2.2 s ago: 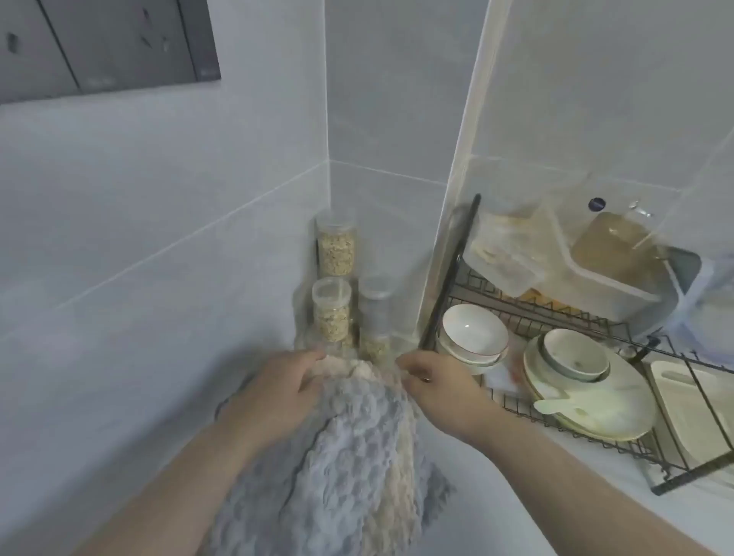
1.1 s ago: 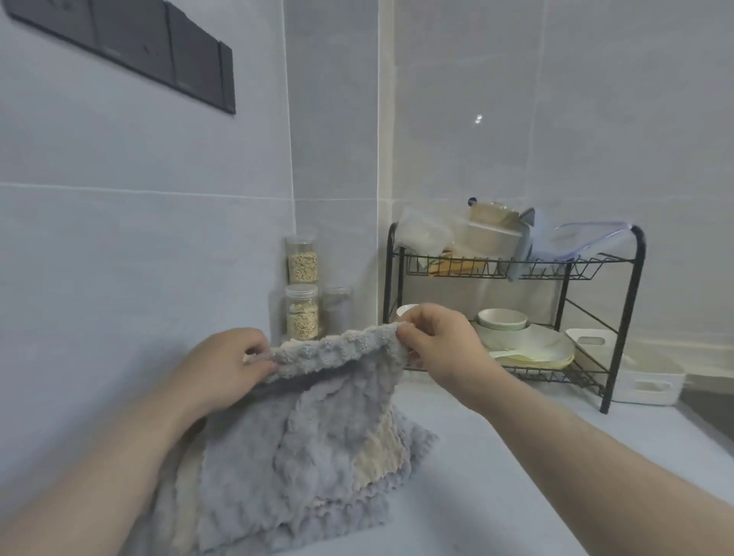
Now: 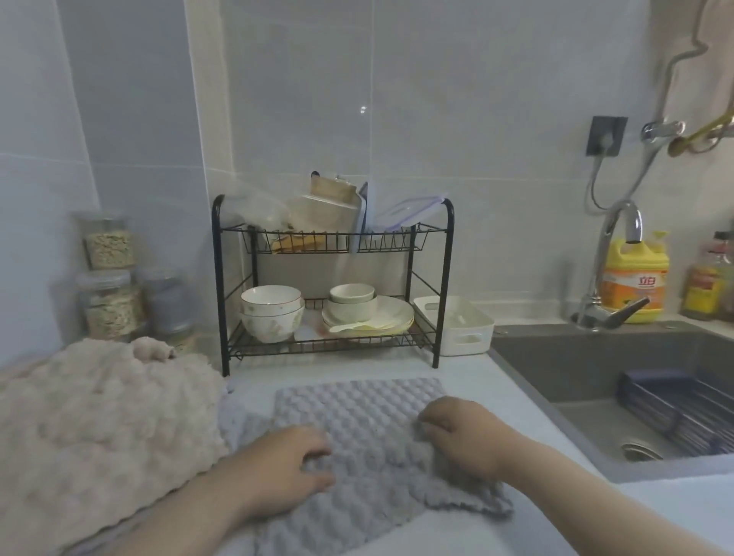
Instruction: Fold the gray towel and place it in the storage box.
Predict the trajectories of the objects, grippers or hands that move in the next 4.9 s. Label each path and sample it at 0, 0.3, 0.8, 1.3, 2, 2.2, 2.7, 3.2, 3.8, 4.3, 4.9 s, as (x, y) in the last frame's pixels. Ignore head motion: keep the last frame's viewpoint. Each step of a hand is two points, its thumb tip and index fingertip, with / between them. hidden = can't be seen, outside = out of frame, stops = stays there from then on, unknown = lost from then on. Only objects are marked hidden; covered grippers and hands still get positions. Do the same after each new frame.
gray textured towel: (365, 453) (365, 448) (371, 459) (372, 453) (383, 469) (386, 474) (375, 481) (367, 470) (375, 466) (410, 463) (360, 477)
left hand: (340, 463)/(342, 442) (318, 461)/(328, 419) (307, 395)/(308, 383) (296, 375)/(300, 382) (279, 424)/(294, 431) (280, 474)/(294, 479) (264, 526)/(265, 531) (332, 490)/(325, 430) (329, 487)/(312, 427) (422, 517)/(396, 426) (292, 383)/(342, 416)
right hand: (425, 425)/(416, 419) (415, 450)/(410, 409) (442, 386)/(436, 375) (433, 368)/(429, 371) (500, 419)/(486, 421) (505, 470)/(487, 460) (509, 513)/(505, 511) (422, 469)/(420, 427) (476, 439)/(482, 435) (491, 447)/(487, 413) (330, 405)/(335, 363)

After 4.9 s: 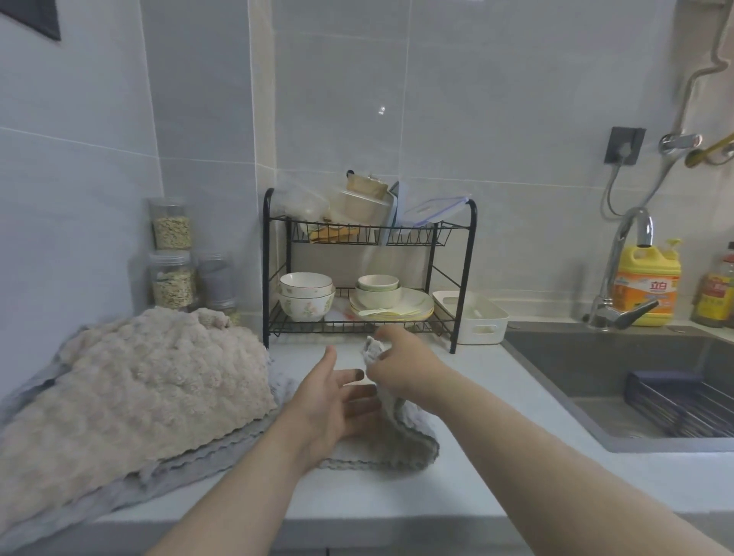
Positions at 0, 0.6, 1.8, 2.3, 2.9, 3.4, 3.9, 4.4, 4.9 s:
gray textured towel: (392, 426) (350, 420) (379, 421) (394, 398) (393, 387) (394, 393) (393, 408) (394, 392) (397, 395)
left hand: (337, 347)/(376, 378) (319, 407)/(327, 403) (371, 390)/(380, 384) (371, 397)/(371, 381) (357, 397)/(367, 370) (359, 402)/(371, 377) (383, 388)/(365, 381) (369, 394)/(367, 380) (370, 399)/(371, 382)
right hand: (369, 365)/(371, 334) (377, 410)/(372, 392) (404, 400)/(419, 369) (419, 389)/(419, 382) (431, 405)/(421, 377) (428, 403)/(423, 384) (420, 380)/(422, 394) (420, 401)/(423, 383) (426, 400)/(427, 382)

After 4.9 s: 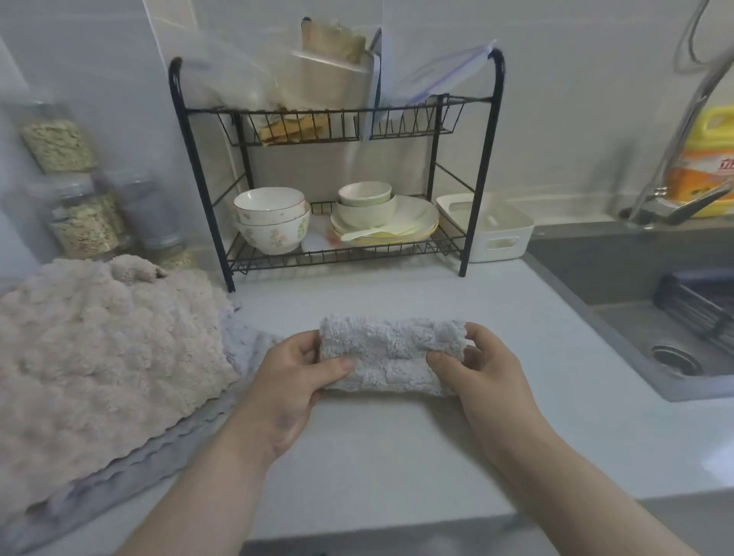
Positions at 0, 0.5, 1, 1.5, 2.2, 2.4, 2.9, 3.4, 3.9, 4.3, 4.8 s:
gray textured towel: (392, 355) (401, 329) outside hidden hidden hidden hidden hidden outside outside hidden
left hand: (355, 365)/(356, 340) (360, 319)/(362, 300) outside unknown
right hand: (431, 358)/(432, 336) (451, 319)/(443, 291) outside unknown

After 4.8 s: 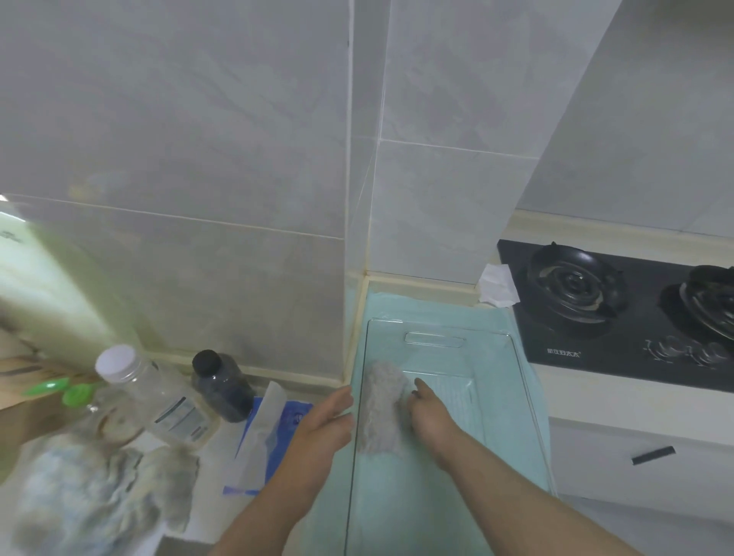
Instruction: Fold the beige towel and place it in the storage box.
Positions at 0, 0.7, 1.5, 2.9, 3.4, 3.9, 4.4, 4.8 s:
gray textured towel: (382, 408) (445, 468) hidden hidden hidden hidden hidden hidden
right hand: (413, 399)/(414, 380) (479, 372)/(461, 357) unknown

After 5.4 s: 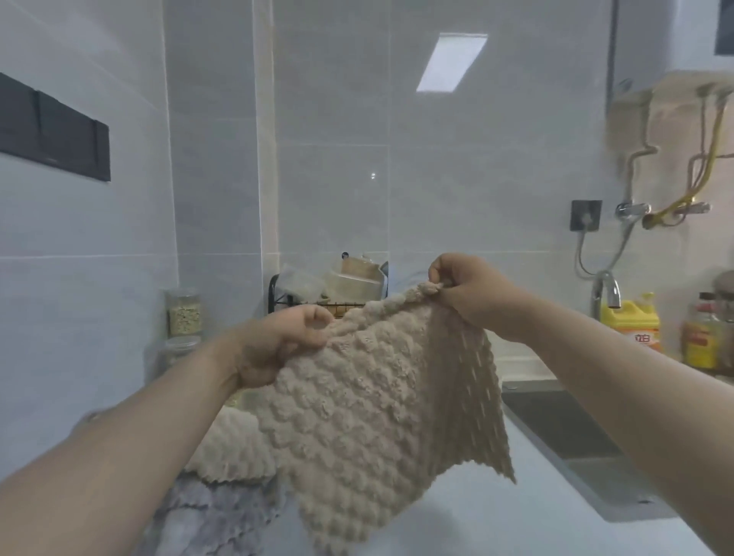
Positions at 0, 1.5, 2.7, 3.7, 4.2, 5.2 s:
beige textured towel: (378, 407) (395, 495) (399, 492) (398, 517) (392, 517) (411, 511)
left hand: (336, 357)/(340, 337) (360, 523)/(343, 470) (318, 443)/(321, 441) (297, 542)/(296, 536) (350, 509)/(357, 467) (408, 532)/(389, 473)
right hand: (439, 294)/(436, 289) (446, 495)/(437, 462) (482, 434)/(480, 433) (507, 544)/(510, 541) (441, 499)/(438, 475) (480, 495)/(484, 495)

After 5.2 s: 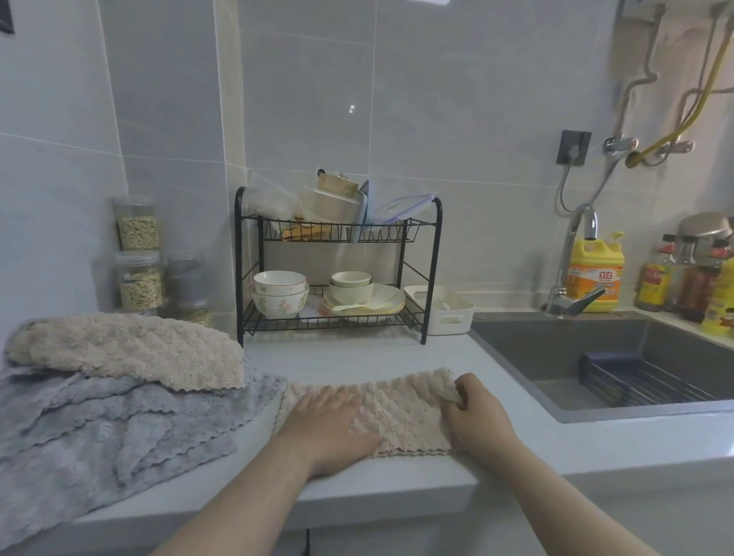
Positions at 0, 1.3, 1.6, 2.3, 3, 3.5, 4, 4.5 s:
beige textured towel: (384, 416) (355, 430) (364, 412) (358, 414) (378, 394) (390, 390) (394, 392) (388, 388)
left hand: (381, 433)/(363, 385) (293, 424)/(309, 424) (317, 396)/(326, 378) (344, 415)/(327, 393) (363, 384)/(365, 373) (365, 379)/(357, 386) (367, 405)/(362, 386) (357, 402)/(360, 377)
right hand: (450, 401)/(455, 401) (321, 389)/(330, 368) (395, 376)/(389, 367) (385, 407)/(405, 414) (403, 399)/(403, 389) (423, 375)/(420, 370) (419, 387)/(416, 390) (412, 397)/(412, 387)

